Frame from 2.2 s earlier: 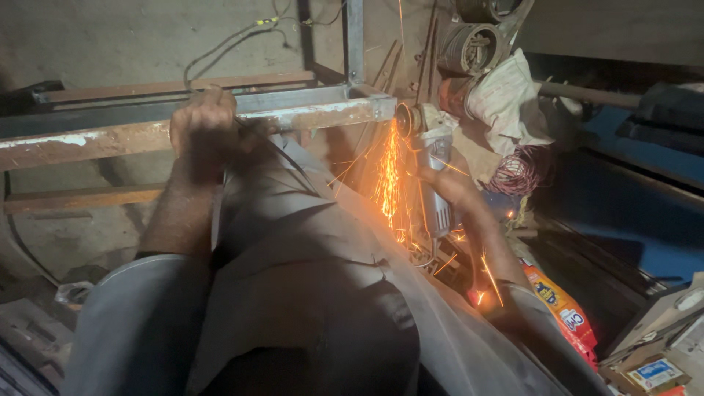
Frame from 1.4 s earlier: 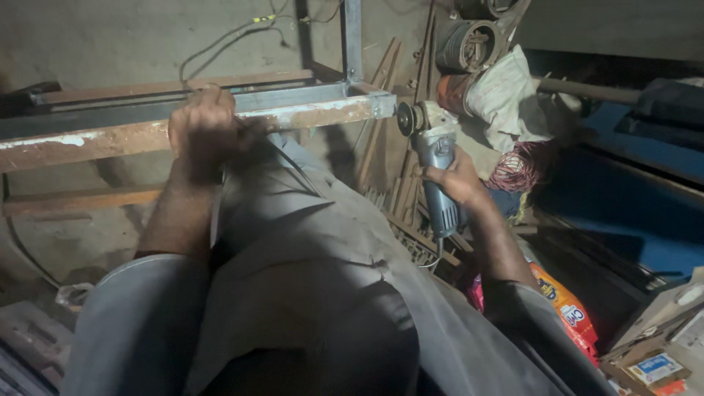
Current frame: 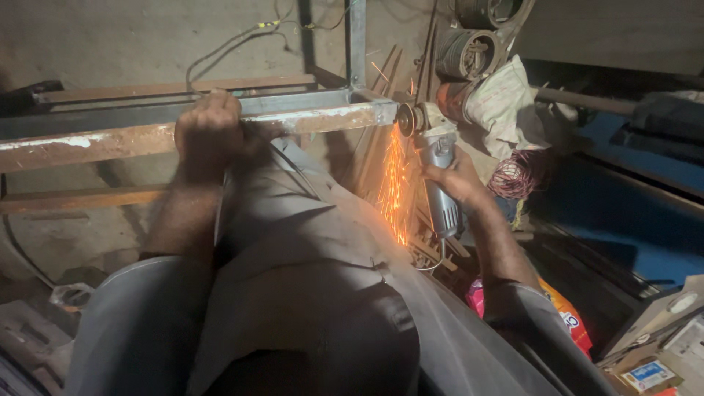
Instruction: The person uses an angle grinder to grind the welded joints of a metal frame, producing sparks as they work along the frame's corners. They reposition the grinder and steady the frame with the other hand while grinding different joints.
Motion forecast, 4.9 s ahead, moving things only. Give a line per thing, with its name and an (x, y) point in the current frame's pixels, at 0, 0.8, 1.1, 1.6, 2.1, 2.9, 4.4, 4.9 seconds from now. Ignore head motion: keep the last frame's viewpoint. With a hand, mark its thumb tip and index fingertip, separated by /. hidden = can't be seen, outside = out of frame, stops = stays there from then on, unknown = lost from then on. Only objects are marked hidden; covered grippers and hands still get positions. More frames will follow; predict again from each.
left hand: (303, 112)/(238, 98) (307, 112)/(243, 100) (308, 110)/(240, 100) (303, 111)/(237, 96) (304, 114)/(232, 104) (300, 113)/(237, 105) (289, 116)/(232, 102) (291, 113)/(234, 103)
right hand: (415, 163)/(421, 142) (403, 160)/(415, 138) (400, 156)/(410, 134) (410, 170)/(421, 150) (410, 169)/(421, 147) (404, 161)/(416, 139) (399, 156)/(405, 140) (401, 160)/(409, 139)

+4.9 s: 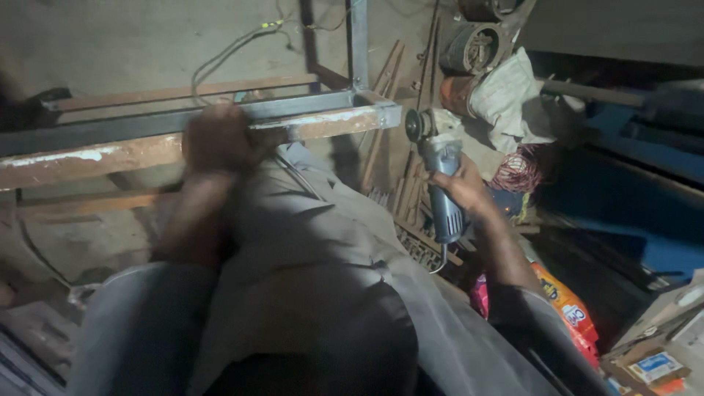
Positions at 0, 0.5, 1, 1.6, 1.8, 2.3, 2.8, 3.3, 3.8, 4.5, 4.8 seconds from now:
corded angle grinder: (444, 172) (444, 168) (448, 163) (446, 164) (446, 165) (444, 166) (443, 166) (443, 164) (444, 176) (445, 159) (420, 190)
left hand: (304, 123)/(248, 115) (306, 126)/(249, 119) (306, 128)/(247, 119) (306, 127)/(251, 110) (301, 130)/(248, 112) (299, 131)/(247, 110) (302, 131)/(246, 110) (297, 133)/(244, 113) (293, 133)/(249, 111) (292, 128)/(258, 110) (271, 126)/(250, 115)
right hand: (413, 165)/(420, 142) (420, 168)/(428, 146) (423, 162)/(429, 142) (407, 154)/(418, 132) (412, 159)/(424, 137) (412, 154)/(415, 139) (413, 158)/(418, 138) (415, 159)/(417, 137) (424, 175)/(431, 157) (427, 163)/(431, 138) (404, 187)/(409, 168)

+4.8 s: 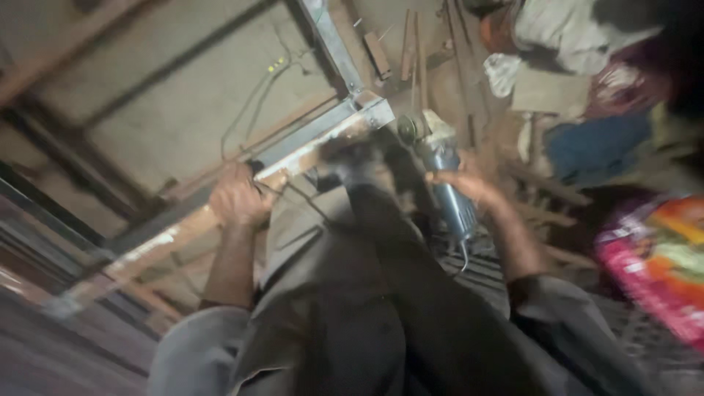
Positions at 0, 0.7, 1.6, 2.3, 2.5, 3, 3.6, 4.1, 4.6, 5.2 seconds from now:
corded angle grinder: (445, 174) (438, 197) (446, 186) (427, 208) (423, 214) (420, 208) (354, 196) (349, 178) (353, 175) (359, 174)
left hand: (271, 171)/(252, 168) (331, 180)/(309, 154) (360, 148)/(361, 98) (413, 117)/(403, 91) (412, 120)/(403, 91) (370, 216)/(371, 181) (315, 245)/(328, 210) (322, 233)/(314, 180) (325, 224)/(324, 180) (326, 223)/(326, 178)
right hand: (424, 177)/(429, 154) (431, 188)/(423, 180) (439, 170)/(430, 163) (421, 187)/(423, 175) (418, 192)/(421, 179) (415, 186)/(420, 175) (348, 190)/(345, 179) (341, 180)/(344, 166) (345, 175)/(347, 162) (347, 174)/(382, 154)

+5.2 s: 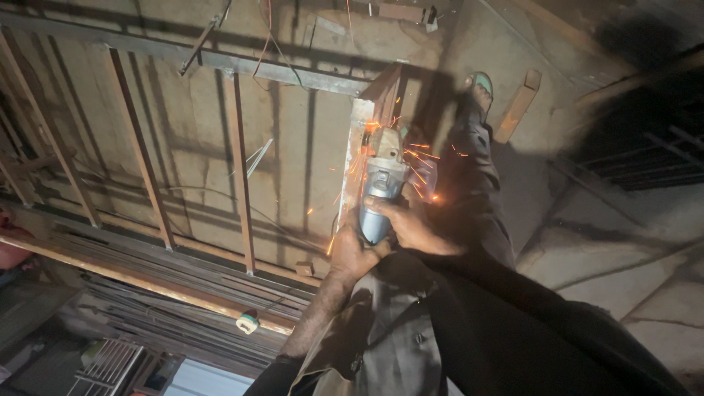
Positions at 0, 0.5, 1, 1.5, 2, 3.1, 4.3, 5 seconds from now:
left hand: (391, 237)/(368, 201) (397, 237)/(375, 201) (395, 238)/(371, 206) (394, 237)/(376, 201) stops
right hand: (365, 195)/(384, 154) (366, 194)/(383, 167) (362, 197)/(369, 180) (368, 198)/(377, 175) (377, 192)/(394, 157) (371, 188)/(386, 159) (365, 184)/(371, 168) (364, 183)/(371, 170)

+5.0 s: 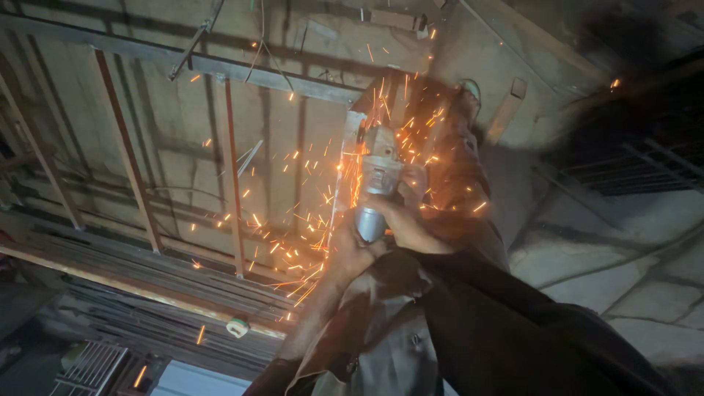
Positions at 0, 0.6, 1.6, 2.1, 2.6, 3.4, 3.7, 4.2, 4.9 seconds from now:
corded angle grinder: (380, 178) (379, 178) (363, 192) (366, 188) (367, 185) (365, 181) stops
left hand: (395, 239)/(378, 208) (391, 236)/(375, 205) (375, 248)/(358, 217) (375, 245)/(359, 215) (378, 245)/(376, 213) (371, 242)/(368, 212) (374, 241)/(369, 214) (378, 239)/(367, 207) (373, 238)/(366, 208)
right hand: (361, 190)/(367, 176) (361, 192)/(364, 177) (348, 207)/(350, 191) (353, 203)/(359, 190) (360, 201)/(366, 178) (355, 197)/(360, 188) (356, 194)/(365, 183) (359, 191)/(373, 155) (354, 189)/(355, 175)

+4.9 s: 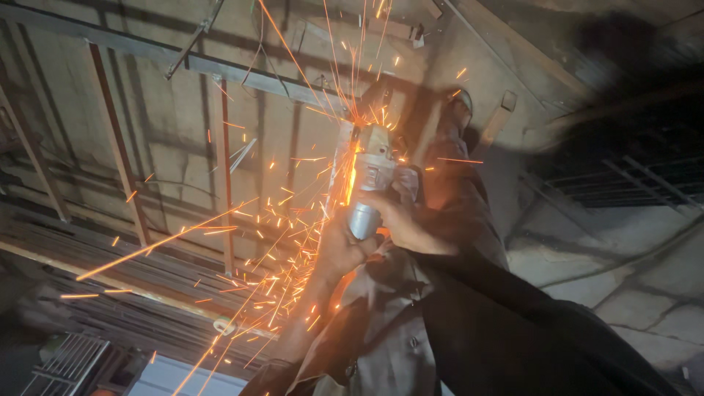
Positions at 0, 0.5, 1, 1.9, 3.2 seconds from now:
corded angle grinder: (372, 176) (381, 194) (375, 186) (385, 190) (529, 172)
left hand: (379, 239)/(372, 209) (382, 251)/(365, 226) (387, 242)/(369, 215) (394, 245)/(364, 220) (250, 241)/(245, 230)
right hand: (363, 189)/(363, 174) (362, 206)/(362, 196) (362, 199)/(366, 186) (371, 195)/(369, 194) (557, 155)/(504, 149)

